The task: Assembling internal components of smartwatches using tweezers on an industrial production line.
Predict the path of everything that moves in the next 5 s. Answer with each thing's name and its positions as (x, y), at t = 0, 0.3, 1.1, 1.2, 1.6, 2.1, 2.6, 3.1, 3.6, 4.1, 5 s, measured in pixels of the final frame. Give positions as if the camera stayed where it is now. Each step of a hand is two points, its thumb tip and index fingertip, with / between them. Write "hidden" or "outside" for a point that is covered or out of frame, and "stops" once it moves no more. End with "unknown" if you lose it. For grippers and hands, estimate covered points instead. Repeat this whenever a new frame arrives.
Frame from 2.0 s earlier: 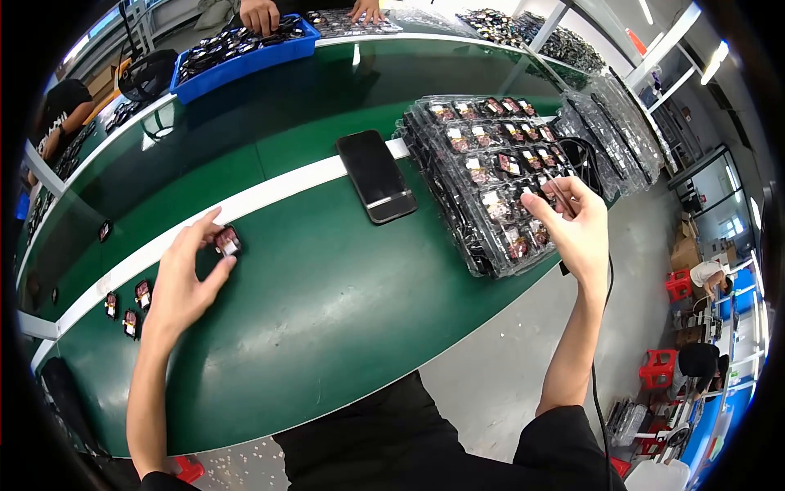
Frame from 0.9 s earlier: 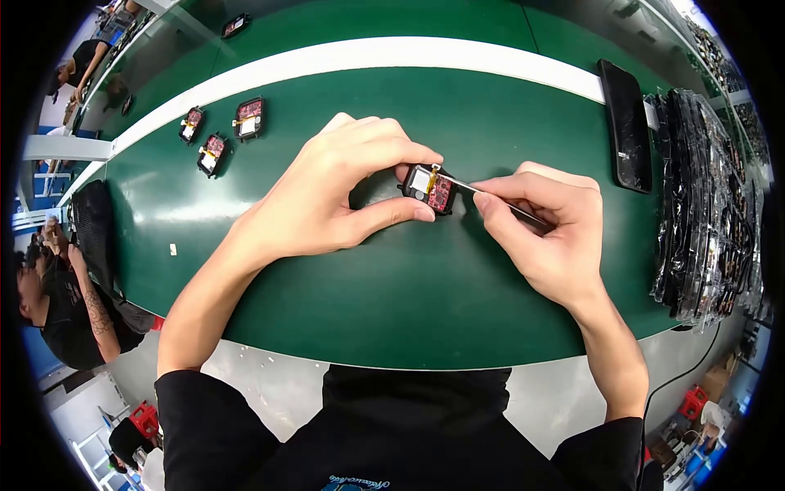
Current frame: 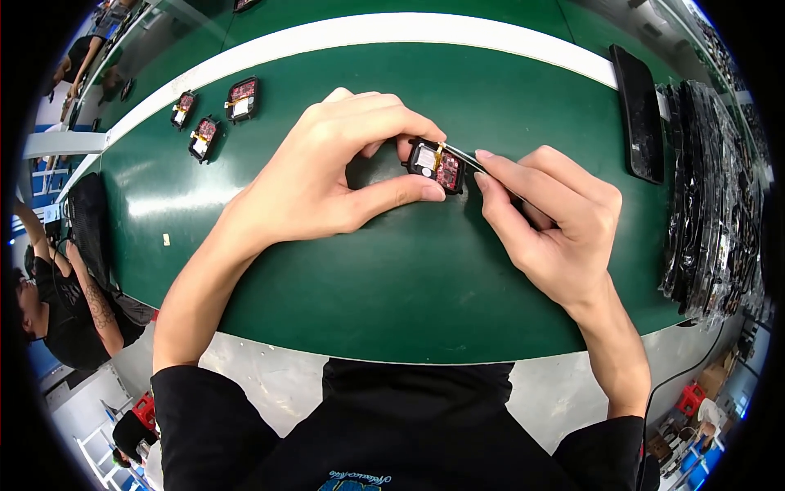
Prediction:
metal tweezers: (493, 177) (500, 184) (499, 192) (499, 192) (504, 191) (478, 178) (737, 186) (750, 142) (608, 155) (524, 197) (508, 206)
open black smartwatch case: (435, 167) (428, 173) (427, 179) (426, 178) (428, 176) (441, 183) (719, 156) hidden hidden hidden hidden
open black smartwatch case: hidden hidden hidden hidden hidden outside outside outside (443, 189) (439, 202) (442, 197)
left hand: (418, 199)/(436, 142) (405, 206)/(436, 146) (409, 208)/(433, 161) (409, 206)/(431, 159) (414, 211)/(439, 152) (409, 219)/(448, 149) (345, 26)/outside outside (452, 225)/(471, 164) (418, 237)/(441, 174) (418, 232)/(440, 167)
right hand: (492, 181)/(488, 160) (490, 184)/(483, 165) (490, 191)/(482, 175) (490, 191)/(483, 176) (500, 191)/(494, 175) (450, 210)/(463, 163) (709, 181)/(737, 157) (742, 131)/(742, 141) (601, 151)/(583, 129) (512, 193)/(506, 186) (500, 207)/(500, 193)

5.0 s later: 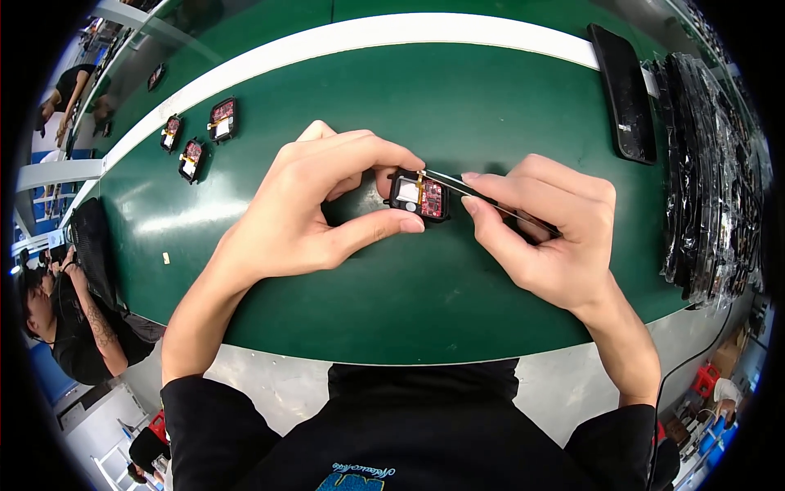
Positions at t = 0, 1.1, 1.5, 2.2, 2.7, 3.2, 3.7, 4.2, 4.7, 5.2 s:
metal tweezers: (488, 200) (485, 209) (483, 212) (486, 208) (457, 207) (618, 228) (743, 159) (657, 144) (508, 148) (483, 199)
open black smartwatch case: (420, 196) (412, 206) (410, 209) (410, 208) (421, 214) (595, 205) (736, 147) hidden hidden hidden
open black smartwatch case: hidden hidden hidden hidden (198, 47) (198, 47) (211, 25) (459, 152) (407, 185) (412, 196)
left hand: (400, 234)/(416, 167) (387, 241)/(411, 179) (388, 246)/(412, 187) (399, 239)/(409, 186) (408, 254)/(423, 175) (269, 77)/(267, 33) (222, 32)/(224, 13) (468, 195)/(475, 171) (393, 219)/(409, 154) (398, 234)/(417, 164)
right hand: (481, 202)/(478, 187) (476, 207)/(469, 196) (476, 213)/(467, 203) (479, 211)/(474, 196) (440, 239)/(442, 186) (578, 240)/(622, 168) (732, 146)/(736, 156) (649, 141)/(636, 105) (495, 154)/(480, 131) (477, 200)/(470, 189)

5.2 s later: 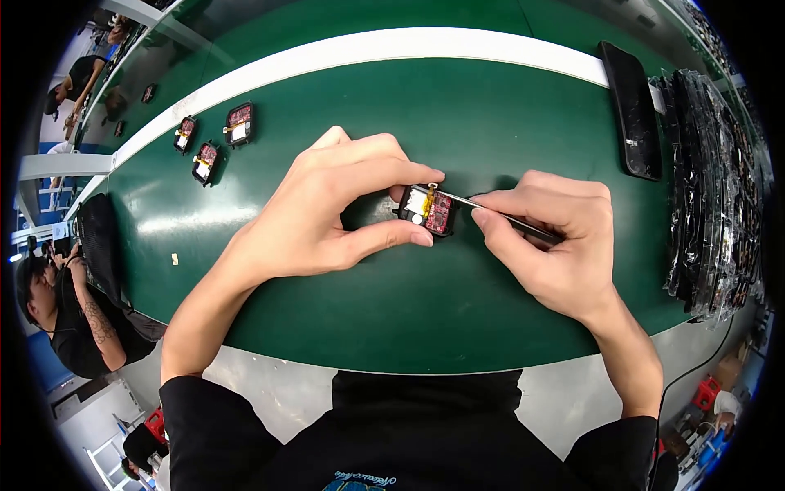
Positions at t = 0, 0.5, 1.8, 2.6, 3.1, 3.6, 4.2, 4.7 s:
metal tweezers: (495, 215) (498, 215) (491, 224) (491, 226) (508, 188) (465, 218) (708, 247) (730, 311)
open black smartwatch case: (427, 210) (427, 206) (417, 219) (421, 215) (424, 213) (431, 219) (687, 225) (728, 292)
open black smartwatch case: (239, 124) (239, 124) (239, 124) (239, 124) (239, 124) (239, 124) (247, 119) (385, 175)
left hand: (411, 246)/(432, 178) (416, 246)/(431, 172) (399, 255)/(420, 195) unknown
right hand: (490, 215)/(484, 204) (489, 216)/(483, 199) (481, 222)/(470, 207) (481, 225)/(470, 209) (497, 204)/(494, 176) (445, 242)/(450, 194) (665, 245)/(710, 209) (719, 291)/(731, 288)

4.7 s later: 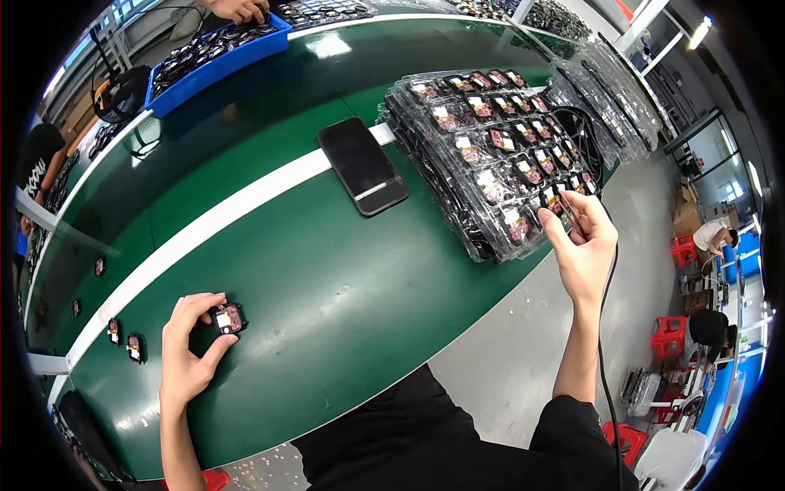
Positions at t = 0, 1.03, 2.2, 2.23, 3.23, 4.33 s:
metal tweezers: (569, 212) (274, 301) (270, 309) (270, 309) (280, 313) (273, 299)
open black smartwatch case: (227, 319) (247, 325) (243, 321) (243, 321) (244, 332) (245, 324)
left hand: (231, 345)/(219, 302) (252, 348)/(242, 306) (248, 342)/(238, 305) (247, 342)/(237, 305) (244, 352)/(242, 313) (253, 346)/(242, 307)
right hand: (539, 212)/(556, 196) (265, 305)/(259, 304) (270, 309)/(253, 301) (270, 309)/(252, 301) (275, 316)/(265, 311) (269, 304)/(262, 296)

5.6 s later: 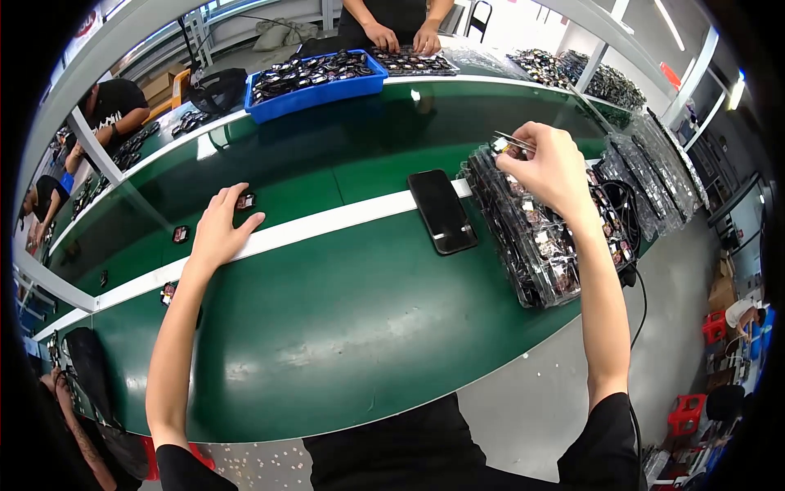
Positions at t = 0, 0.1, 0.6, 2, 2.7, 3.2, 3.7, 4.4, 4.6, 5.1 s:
metal tweezers: (515, 141) (521, 145) (451, 225) (353, 311) (349, 310) (350, 316) stops
open black smartwatch case: (245, 200) (251, 196) (298, 267) (309, 315) (309, 312) (305, 323) stops
left hand: (252, 217)/(245, 184) (259, 207)/(251, 181) (298, 281)/(303, 235) (316, 341)/(314, 302) (314, 333)/(312, 300) (306, 348)/(311, 312) stops
right hand: (497, 160)/(511, 147) (509, 155)/(527, 150) (436, 235)/(439, 224) (346, 309)/(342, 306) (344, 309)/(337, 300) (343, 317)/(337, 311) stops

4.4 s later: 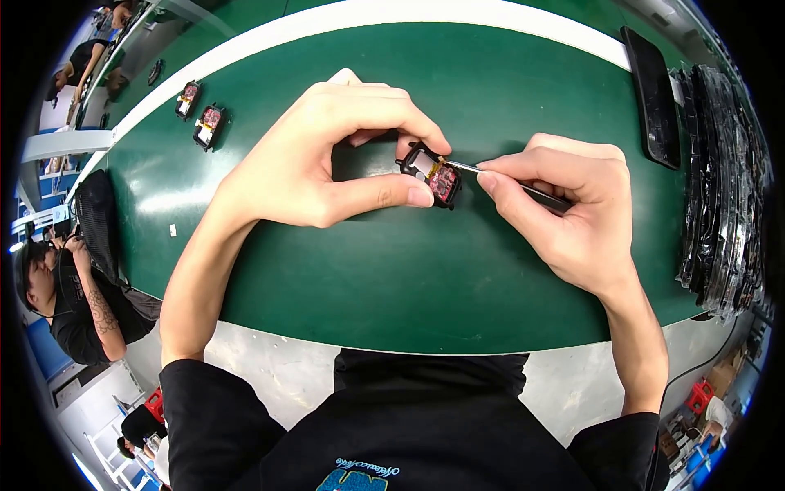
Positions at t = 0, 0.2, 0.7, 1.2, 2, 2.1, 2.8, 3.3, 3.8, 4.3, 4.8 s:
metal tweezers: (507, 182) (508, 182) (507, 186) (490, 183) (476, 178) (474, 179) hidden hidden (521, 128) (533, 179) (524, 181)
open black smartwatch case: (429, 173) (433, 173) (431, 174) (433, 173) (439, 167) (442, 175) (754, 152) hidden hidden hidden hidden
open black smartwatch case: hidden hidden hidden hidden outside outside outside outside (419, 138) (448, 158) (450, 169)
left hand: (407, 207)/(433, 155) (413, 205)/(438, 156) (412, 206)/(436, 155) (411, 207)/(440, 154) (404, 201)/(448, 127) (401, 201)/(448, 129) (441, 2)/outside (457, 11)/outside (428, 181)/(440, 108) (433, 199)/(456, 133) (436, 204)/(459, 135)
right hand: (492, 182)/(488, 171) (492, 182)/(489, 171) (493, 184)/(487, 170) (497, 186)/(491, 172) (451, 201)/(462, 146) (452, 205)/(462, 153) unknown

